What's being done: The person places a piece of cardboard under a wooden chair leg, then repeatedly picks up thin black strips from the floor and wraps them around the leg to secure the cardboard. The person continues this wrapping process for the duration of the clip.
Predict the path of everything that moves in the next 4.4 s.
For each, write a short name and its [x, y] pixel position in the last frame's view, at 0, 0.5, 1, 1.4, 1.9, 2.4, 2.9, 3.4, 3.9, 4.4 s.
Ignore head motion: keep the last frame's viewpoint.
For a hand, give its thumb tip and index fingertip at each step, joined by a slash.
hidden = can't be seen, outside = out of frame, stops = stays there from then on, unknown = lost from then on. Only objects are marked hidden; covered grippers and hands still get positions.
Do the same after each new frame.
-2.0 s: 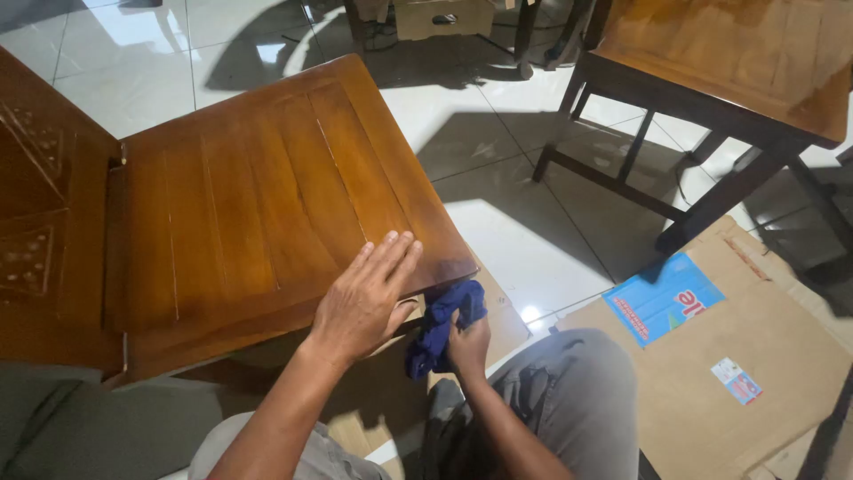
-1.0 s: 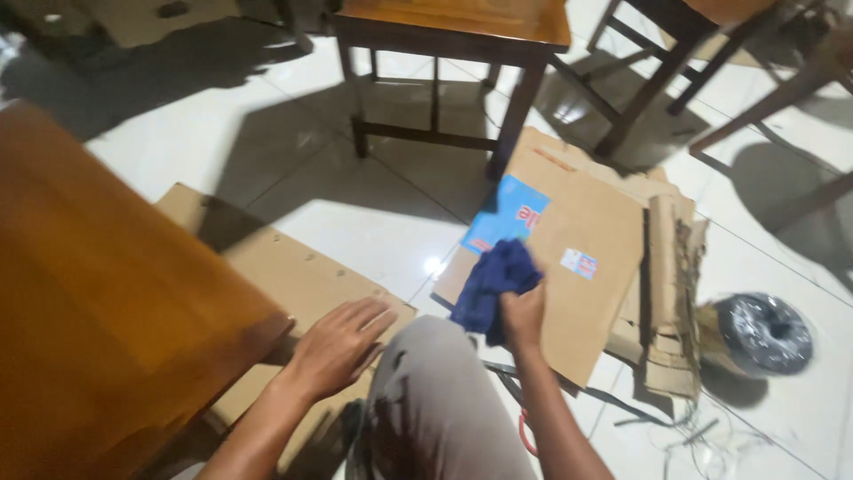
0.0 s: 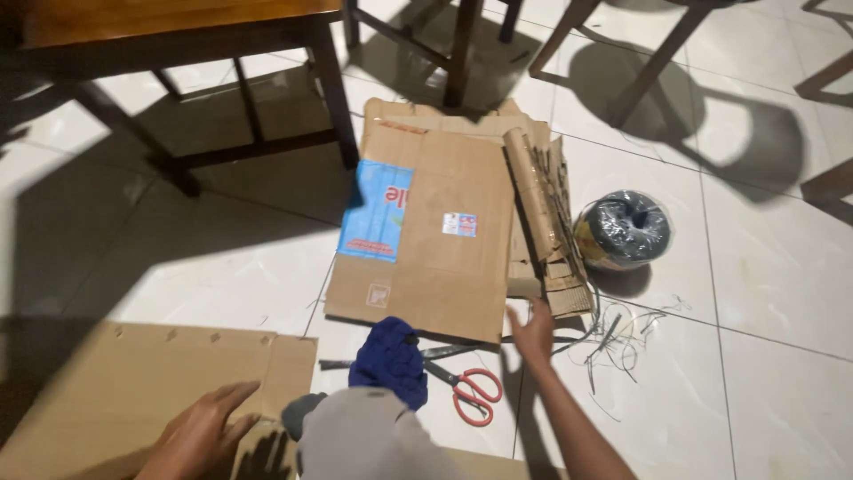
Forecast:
stack of corrugated cardboard strips: [562, 240] [572, 235] [552, 260] [547, 255] [537, 252] [537, 252] [531, 256] [528, 228] [331, 273] [256, 303]
smooth pale cardboard roll: hidden hidden hidden hidden [574, 224] [561, 211] [552, 212] [536, 213] [349, 240] [288, 282]
torn brown cardboard roll: [533, 193] [549, 200] [560, 211] [565, 204] [538, 199] [538, 199] [529, 200] [512, 216] [321, 234] [254, 262]
left hand: [256, 420]/[258, 389] [281, 446]/[282, 425] [349, 391]/[348, 377] [348, 383]/[348, 373] [348, 385]/[348, 374] [349, 385]/[351, 375] [344, 388]/[346, 375] [343, 381]/[343, 369] [335, 381]/[333, 362] [311, 397]/[290, 381]
right hand: [509, 310]/[528, 298] [557, 271]/[600, 265] [564, 285]/[586, 293] [576, 292]/[580, 289] [591, 278]/[576, 289] [558, 278]/[563, 270] [524, 284]/[552, 283] [513, 288]/[549, 287] [358, 322]/[368, 318] [306, 345]/[323, 310]

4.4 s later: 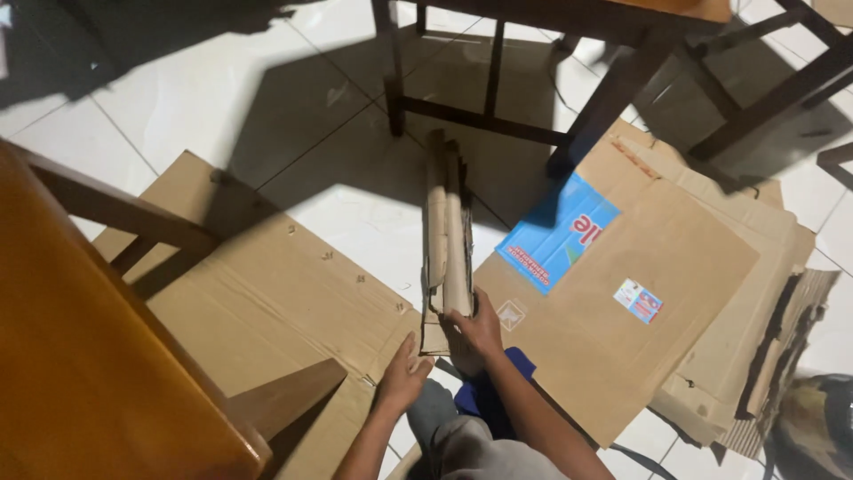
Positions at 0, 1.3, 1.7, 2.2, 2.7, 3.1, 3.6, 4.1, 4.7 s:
stack of corrugated cardboard strips: [448, 267] [447, 288] stops
smooth pale cardboard roll: [456, 247] [469, 238] [484, 260] [393, 269] [415, 278] [425, 277] [443, 284] [421, 291] [421, 291]
torn brown cardboard roll: [436, 213] [445, 221] [445, 221] [445, 221] [455, 213] [461, 208] [486, 229] [498, 288] [496, 388]
curled cardboard piece with dark stripes: hidden hidden hidden hidden hidden [483, 284] [559, 304] [647, 310] [816, 450]
left hand: [429, 363]/[413, 335] [434, 371]/[431, 349] [456, 361]/[451, 338] [404, 346]/[398, 330] [416, 357]/[415, 336] [422, 356]/[420, 333] [441, 366]/[428, 335] [471, 360]/[466, 320] [454, 343]/[449, 300]
right hand: [449, 315]/[472, 288] [476, 299]/[473, 298] [490, 351]/[494, 331] [467, 346]/[465, 336] [446, 303]/[460, 284] [486, 302]/[486, 300] [585, 344]/[591, 341] [733, 334]/[736, 333] outside

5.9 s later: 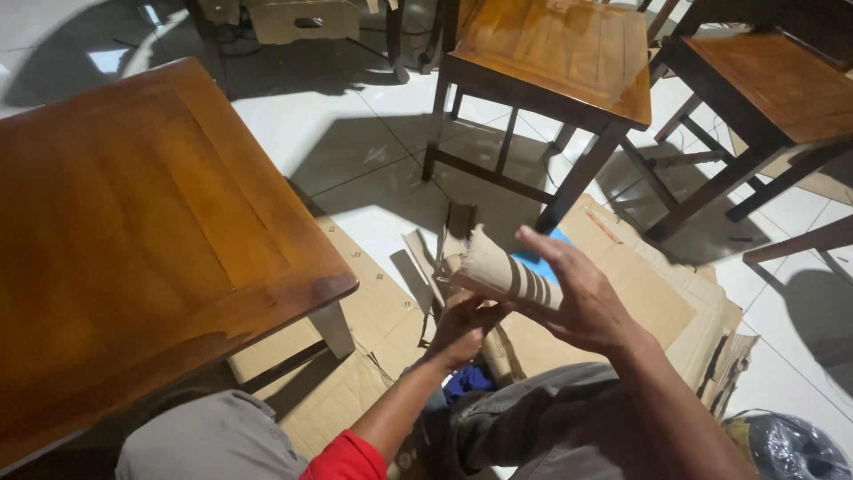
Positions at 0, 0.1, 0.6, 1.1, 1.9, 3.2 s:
curled cardboard piece with dark stripes: [507, 276] [498, 275] [407, 274] [329, 340] [327, 332] [301, 372]
left hand: [496, 307]/[506, 290] [499, 308]/[506, 301] [405, 304]/[398, 294] [326, 355]/[324, 354] [327, 349]/[330, 345] [212, 415]/[192, 420]
right hand: [512, 299]/[522, 232] [513, 303]/[512, 248] [411, 302]/[407, 253] [339, 347]/[334, 305] [322, 350]/[328, 310] [300, 385]/[297, 355]

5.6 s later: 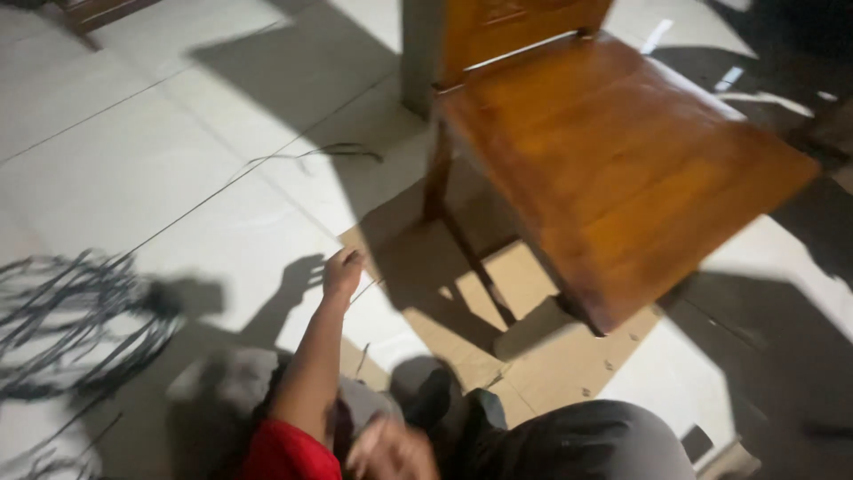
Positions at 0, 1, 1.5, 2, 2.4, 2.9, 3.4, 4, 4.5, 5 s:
small bundle of black strips: [53, 464] [53, 464] outside outside outside [8, 445] [228, 296] [230, 289] [246, 289] [246, 289]
left hand: [363, 258]/[360, 254] [133, 385]/[134, 376] outside outside [53, 439]/outside [125, 430]/[102, 440] [264, 334]/[261, 316] [270, 321]/[258, 326] [280, 326]/[277, 319] [275, 311]/[276, 309]
right hand: [377, 413]/[364, 436] [161, 380]/[172, 391] [197, 430]/[207, 433] [218, 433]/[221, 435] [230, 421]/[244, 423] [259, 405]/[268, 410] [294, 366]/[300, 368] [311, 363]/[315, 367] [314, 360]/[319, 367] [328, 361]/[329, 364]

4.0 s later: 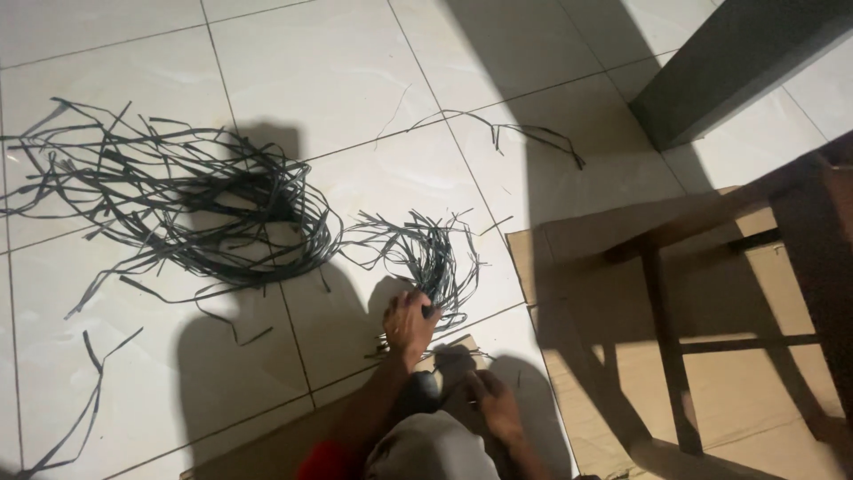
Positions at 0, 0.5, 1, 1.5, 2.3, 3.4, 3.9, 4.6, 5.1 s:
thin black strip: hidden hidden [456, 305] [515, 263] [503, 364] [477, 365] [480, 359] [494, 332] [582, 361]
left hand: [439, 309]/[425, 307] [444, 316]/[443, 307] [457, 308]/[455, 304] [511, 302]/[509, 295] [517, 354]/[503, 345] [445, 280]/[431, 271] [452, 259]/[455, 254] [503, 301]/[498, 305] [581, 347]/[573, 346]
right hand: [471, 379]/[466, 380] [476, 379]/[470, 383] [486, 385]/[479, 382] [537, 369]/[522, 364] [506, 369]/[505, 358] [470, 379]/[468, 373] [489, 368]/[479, 366] [500, 345]/[499, 327] [584, 401]/[570, 396]

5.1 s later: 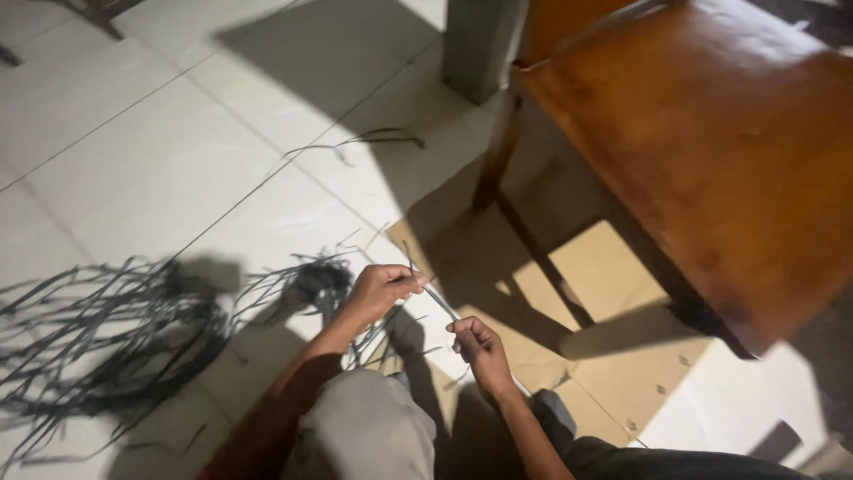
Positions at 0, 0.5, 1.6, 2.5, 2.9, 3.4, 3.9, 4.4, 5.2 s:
curled cardboard piece with dark stripes: [624, 332] [624, 332] [638, 317] [628, 325] [626, 322] [620, 322] [629, 324] [627, 327] [646, 327]
thin black strip: [437, 297] [599, 364] hidden hidden hidden hidden hidden hidden [623, 318]
left hand: [421, 287]/[418, 290] [572, 299]/[570, 295] [642, 333]/[625, 287] [620, 342]/[602, 320] [617, 339]/[603, 321] [612, 347]/[608, 326] [631, 329]/[630, 316] [619, 282]/[632, 290] [632, 314]/[622, 318]
right hand: [460, 328]/[451, 330] [620, 362]/[606, 365] [640, 324]/[671, 326] [647, 330]/[670, 330] [645, 331]/[667, 335] [642, 332]/[665, 334] [648, 333]/[658, 319] [652, 331]/[659, 320] [644, 327]/[664, 332]

